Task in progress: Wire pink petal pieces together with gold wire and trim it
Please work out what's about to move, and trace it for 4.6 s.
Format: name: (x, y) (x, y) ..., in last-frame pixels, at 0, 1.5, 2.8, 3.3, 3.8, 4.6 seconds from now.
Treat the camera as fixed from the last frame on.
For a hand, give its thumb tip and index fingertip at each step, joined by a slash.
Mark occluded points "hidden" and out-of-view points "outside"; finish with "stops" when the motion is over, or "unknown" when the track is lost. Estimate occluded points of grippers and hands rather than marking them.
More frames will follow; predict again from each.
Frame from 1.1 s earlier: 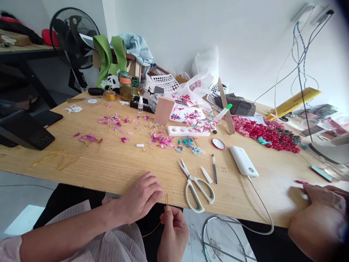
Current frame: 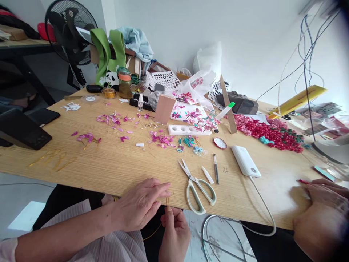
left hand: (158, 203)/(173, 186) (160, 209)/(172, 203) (162, 210)/(171, 203) (161, 210)/(171, 202) (161, 212)/(171, 203) (160, 209)/(170, 203)

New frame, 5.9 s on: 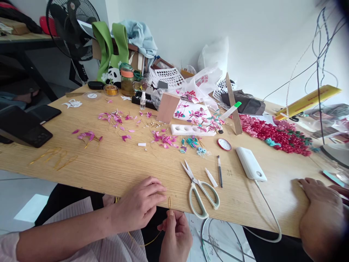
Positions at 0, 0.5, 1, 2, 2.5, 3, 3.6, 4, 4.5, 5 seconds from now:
thin gold wire with a looped end: (170, 207) (169, 207) (169, 208) (144, 214) (137, 217) (135, 218) (133, 223) (133, 226) (135, 219) (136, 210)
left hand: (155, 201)/(169, 201) (154, 202)/(167, 202) (154, 201)/(168, 203) (138, 215)/(140, 218) (130, 216)/(132, 221) (129, 216)/(130, 221) (129, 219)/(130, 225) (128, 223)/(126, 229) (131, 210)/(129, 218) (133, 206)/(133, 206)
right hand: (172, 209)/(167, 219) (172, 209)/(167, 218) (172, 208)/(167, 219) (147, 222)/(142, 231) (140, 225)/(134, 237) (137, 226)/(132, 231) (137, 228)/(131, 238) (135, 228)/(133, 240) (131, 214)/(138, 224) (143, 216)/(135, 206)

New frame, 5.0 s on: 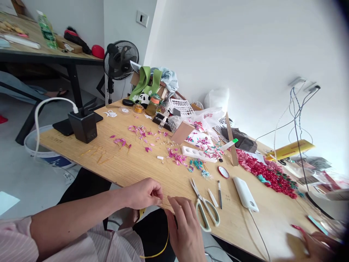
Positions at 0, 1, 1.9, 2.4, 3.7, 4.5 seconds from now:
thin gold wire with a looped end: (164, 205) (165, 208) (161, 214) (161, 214) (156, 219) (156, 217)
left hand: (160, 203)/(160, 203) (159, 204)/(160, 209) (157, 213)/(158, 215) (157, 210)/(158, 215) (152, 215)/(153, 221) (151, 213)/(153, 217)
right hand: (171, 210)/(167, 200) (164, 206)/(162, 216) (170, 218)/(161, 218) (162, 214)/(161, 224) (161, 216)/(155, 229) (157, 217)/(151, 229)

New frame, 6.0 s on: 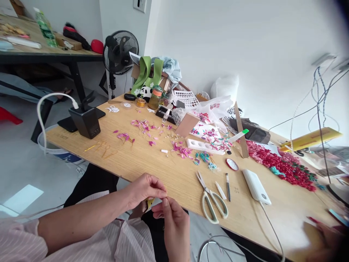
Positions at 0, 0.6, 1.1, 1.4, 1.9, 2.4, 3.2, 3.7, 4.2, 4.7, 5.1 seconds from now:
thin gold wire with a looped end: (166, 196) (163, 191) (163, 189) (161, 188) (161, 189) (161, 189) (167, 187) (165, 187) (158, 181) (141, 171) (138, 167)
left hand: (168, 196)/(164, 196) (164, 178)/(158, 181) (164, 176)/(160, 180) (164, 176)/(159, 179) (166, 179)/(162, 181) (167, 181)/(162, 182) (165, 191)/(164, 194) (164, 190)/(161, 194) (153, 185)/(155, 186) (130, 173)/(136, 177) (125, 171)/(134, 172)
right hand: (167, 197)/(156, 202) (166, 203)/(157, 206) (164, 196)/(157, 201) (161, 197)/(155, 208) (161, 196)/(154, 202) (161, 197)/(157, 195) (173, 181)/(170, 191) (171, 180)/(169, 192) (162, 174)/(162, 187) (146, 166)/(147, 177) (147, 164)/(142, 169)

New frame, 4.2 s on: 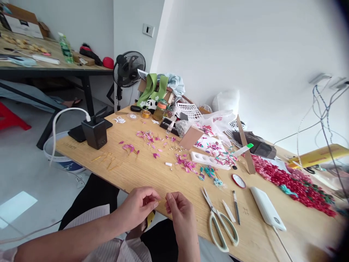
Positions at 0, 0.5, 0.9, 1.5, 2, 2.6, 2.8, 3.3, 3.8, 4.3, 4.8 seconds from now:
thin gold wire with a looped end: (163, 199) (145, 186) (142, 181) stops
left hand: (157, 202)/(160, 203) (135, 188)/(140, 192) (129, 184)/(137, 186) (133, 186)/(139, 187) (134, 186)/(139, 188) (136, 187)/(137, 187) (135, 187)/(135, 189) stops
right hand: (167, 191)/(167, 205) (151, 180)/(151, 193) (151, 178)/(147, 184) (150, 176)/(147, 181) (147, 180)/(146, 185) stops

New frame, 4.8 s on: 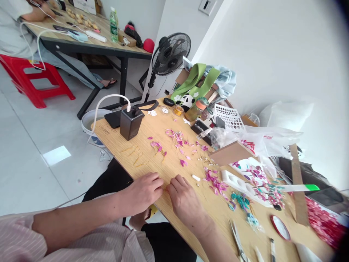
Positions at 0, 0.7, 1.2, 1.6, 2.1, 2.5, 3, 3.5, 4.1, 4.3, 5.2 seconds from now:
thin gold wire with a looped end: (165, 188) (164, 189) (164, 189) (164, 189) (165, 189) (167, 189) (165, 189) (164, 189) (170, 194) (170, 197) (155, 172)
left hand: (160, 193)/(156, 196) (159, 193)/(156, 195) (159, 193)/(156, 195) (159, 192)/(156, 195) (159, 192)/(157, 196) (159, 194)/(160, 194) (160, 193)/(157, 195) (159, 192)/(157, 196) (155, 196)/(167, 196) (156, 198)/(168, 198) (134, 176)/(144, 178)
right hand: (171, 191)/(169, 196) (169, 191)/(170, 198) (170, 191)/(171, 199) (170, 190)/(170, 197) (170, 190)/(170, 198) (176, 187)/(172, 193) (171, 189)/(169, 196) (171, 190)/(170, 199) (178, 192)/(173, 198) (178, 194)/(174, 204) (166, 168)/(164, 175)

